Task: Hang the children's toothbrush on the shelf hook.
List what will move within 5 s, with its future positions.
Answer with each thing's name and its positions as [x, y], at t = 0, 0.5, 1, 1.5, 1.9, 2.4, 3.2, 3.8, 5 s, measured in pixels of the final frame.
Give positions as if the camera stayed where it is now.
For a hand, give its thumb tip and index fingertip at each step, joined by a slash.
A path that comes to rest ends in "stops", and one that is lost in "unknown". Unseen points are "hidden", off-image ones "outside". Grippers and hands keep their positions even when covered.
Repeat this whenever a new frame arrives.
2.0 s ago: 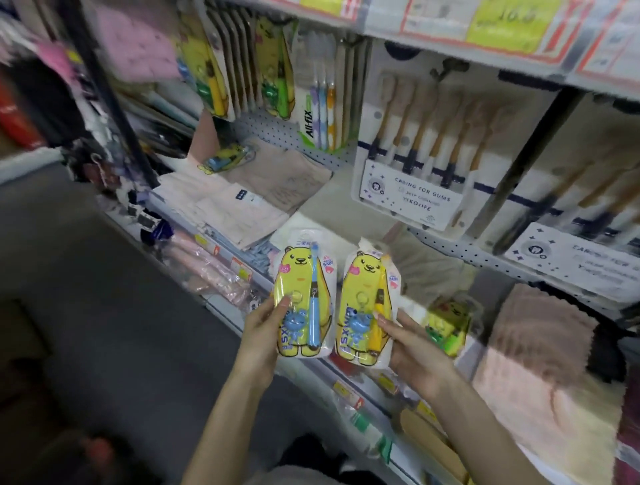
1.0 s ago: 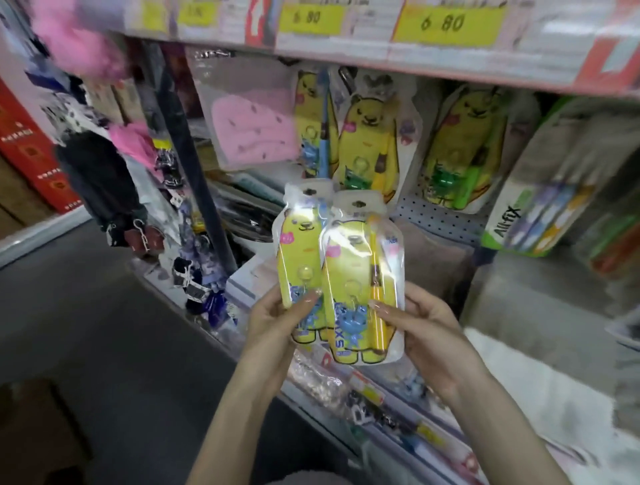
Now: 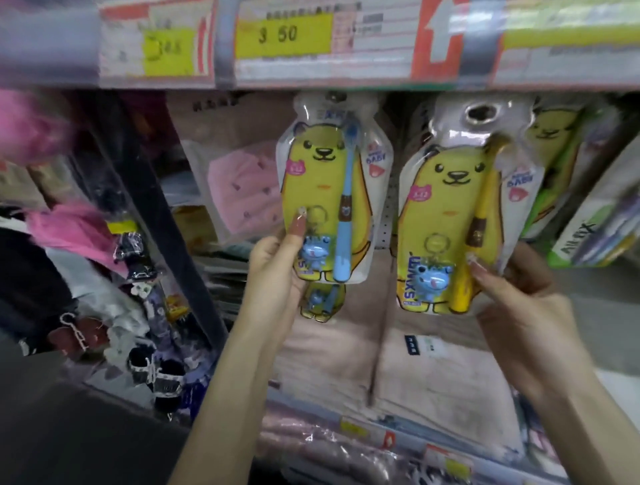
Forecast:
yellow bear pack with blue toothbrush: [332, 190] [344, 168] [345, 159] [347, 155] [341, 161] [341, 161] [341, 161] [341, 161] hidden
yellow bear pack with orange-yellow toothbrush: [462, 208] [452, 201] [450, 178] [450, 178] [446, 188] stops
yellow bear pack with blue toothbrush: [323, 298] [323, 298] [323, 298] [323, 298] [323, 298] [323, 298] [324, 288] [357, 316] [328, 199]
left hand: [305, 220]/[323, 222] [327, 191]/[335, 196] [338, 211]/[346, 217] [330, 218]/[345, 228] [317, 282]/[333, 294] [286, 315]/[300, 323] [238, 313]/[258, 318] [280, 327]/[293, 329] [300, 220]/[314, 208]
right hand: [475, 269]/[468, 232] [460, 254]/[446, 256] [452, 228]/[437, 233] [451, 240]/[437, 252] [434, 301]/[411, 312] [374, 324]/[361, 338] [318, 293]/[331, 294] [348, 333]/[356, 328] [324, 274]/[326, 262]

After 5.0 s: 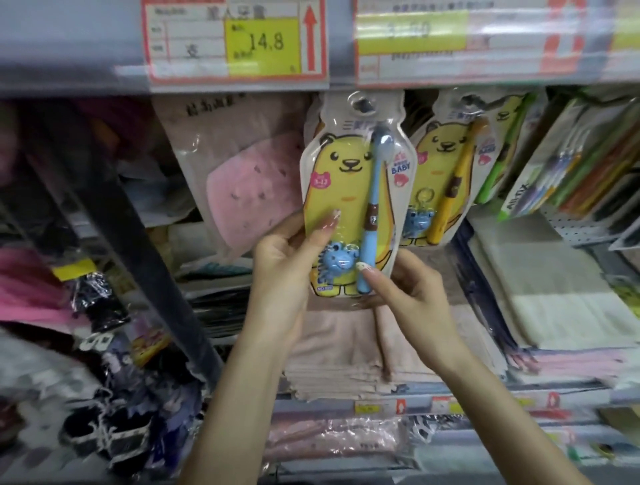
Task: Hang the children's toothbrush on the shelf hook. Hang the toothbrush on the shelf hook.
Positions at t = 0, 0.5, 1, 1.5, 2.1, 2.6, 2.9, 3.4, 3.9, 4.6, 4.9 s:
yellow bear pack with blue toothbrush: [355, 195] [352, 184] [347, 183] [347, 183] [347, 183] [347, 183] [347, 183] [347, 183] [347, 183] hidden hidden
pink toothbrush in clear case: hidden hidden hidden hidden hidden hidden hidden [505, 290] [592, 293] outside outside
left hand: [340, 221]/[344, 206] [331, 223]/[338, 222] [324, 247]/[331, 247] [417, 282]/[421, 292] [479, 276]/[469, 287] [489, 262]/[486, 283] [486, 262]/[469, 283] [491, 285]/[487, 288] [555, 282]/[558, 291] outside outside
right hand: [364, 269]/[357, 257] [365, 247]/[364, 257] [368, 258]/[362, 266] [496, 296]/[479, 300] [593, 284]/[566, 286] [580, 286]/[554, 283] [586, 288]/[556, 287] [581, 290]/[557, 290] [585, 321]/[570, 318] outside outside

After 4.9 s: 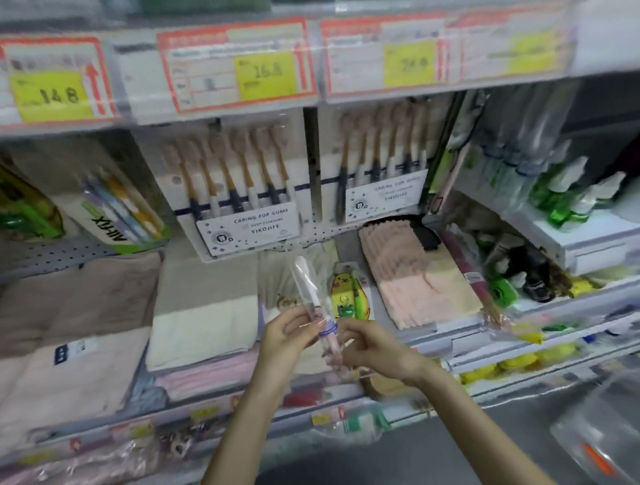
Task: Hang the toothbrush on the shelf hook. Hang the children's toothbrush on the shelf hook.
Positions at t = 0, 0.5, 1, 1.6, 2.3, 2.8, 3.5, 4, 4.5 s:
pink toothbrush in clear case: [320, 315] [488, 237] [588, 161] [595, 155] [566, 155] [563, 166] stops
left hand: [323, 323]/[322, 310] [486, 273]/[485, 249] [564, 219]/[573, 183] [585, 197]/[583, 169] [550, 214]/[545, 193] [500, 242]/[487, 228] [345, 305]/[338, 305] [342, 292]/[347, 306] [352, 314]/[340, 312]
right hand: [332, 360]/[331, 344] [460, 317]/[460, 300] [548, 246]/[531, 221] [571, 226]/[547, 209] [526, 234]/[511, 232] [499, 260]/[485, 254] [388, 304]/[385, 300] [359, 306]/[358, 302] [364, 318]/[360, 304]

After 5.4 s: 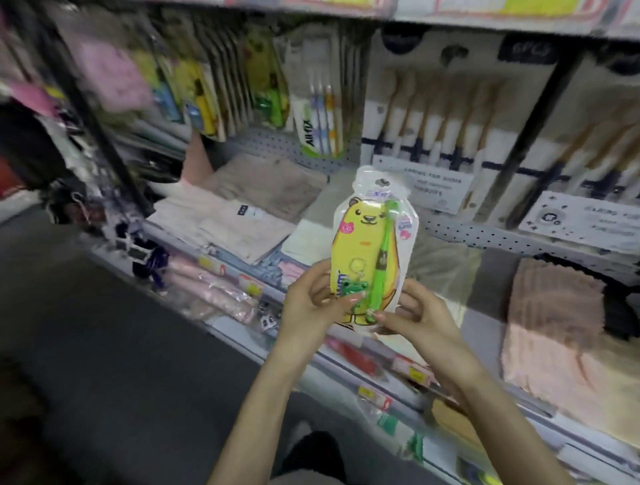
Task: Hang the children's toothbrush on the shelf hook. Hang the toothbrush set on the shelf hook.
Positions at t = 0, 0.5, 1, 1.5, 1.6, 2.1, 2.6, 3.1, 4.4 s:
yellow bear pack with green toothbrush: [372, 250] [236, 147] [210, 89] [217, 85] [221, 86] [214, 81] [208, 79] [240, 83] [232, 62]
left hand: [359, 298]/[349, 269] [230, 204]/[218, 182] [204, 151]/[198, 127] [211, 148]/[193, 102] [215, 151]/[197, 108] [209, 147]/[187, 100] [204, 146]/[173, 92] [239, 135]/[218, 88] [122, 97]/[146, 96]
right hand: [373, 316]/[376, 286] [240, 217]/[248, 196] [207, 156]/[226, 149] [215, 148]/[228, 144] [216, 148]/[229, 145] [217, 149]/[226, 144] [217, 147]/[228, 143] [246, 132]/[243, 120] [135, 96]/[165, 104]

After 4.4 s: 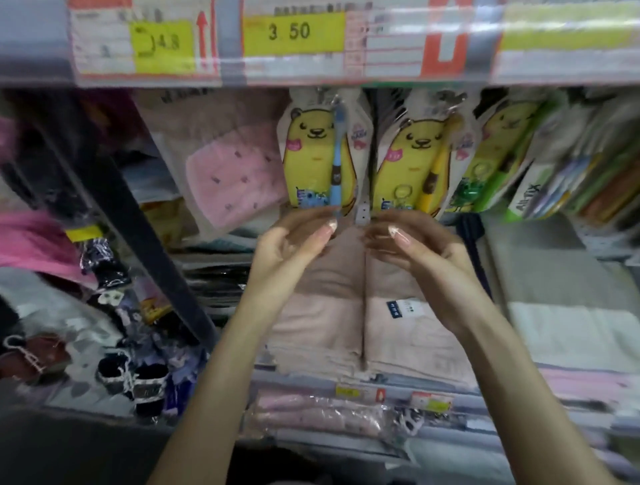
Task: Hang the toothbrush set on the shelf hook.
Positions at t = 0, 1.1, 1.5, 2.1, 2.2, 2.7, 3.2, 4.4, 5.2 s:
yellow bear pack with orange-yellow toothbrush: [422, 160] [412, 139] [417, 127] [410, 130] [414, 127] [407, 137] stops
yellow bear pack with blue toothbrush: [322, 155] [334, 134] [334, 125] [323, 142] stops
yellow bear pack with green toothbrush: [500, 152] [500, 152] [500, 152] [500, 152] [500, 152] [508, 138] [505, 128] [495, 141] [495, 141]
left hand: [331, 230]/[334, 212] [323, 94]/[360, 123] [331, 98]/[363, 119] [403, 149]/[414, 153] [437, 157]/[449, 160] [509, 113]/[488, 113] [502, 107]/[491, 100] outside outside
right hand: [394, 230]/[377, 218] [418, 155]/[400, 118] [422, 145]/[401, 112] [489, 196]/[465, 154] [520, 200]/[495, 156] [534, 159]/[513, 127] [529, 160]/[515, 124] outside outside

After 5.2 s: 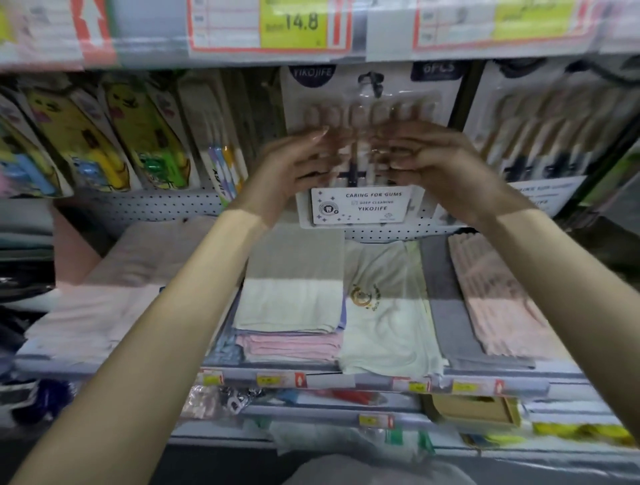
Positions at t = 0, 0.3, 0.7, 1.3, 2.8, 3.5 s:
left hand: [326, 137]/[336, 137] [324, 126]/[341, 134] [325, 137]/[334, 135] [444, 165]/[447, 169] [539, 150]/[526, 153] outside
right hand: [396, 168]/[380, 134] [392, 159]/[373, 129] [391, 161]/[374, 131] [531, 177]/[533, 151] [570, 177]/[545, 168] outside

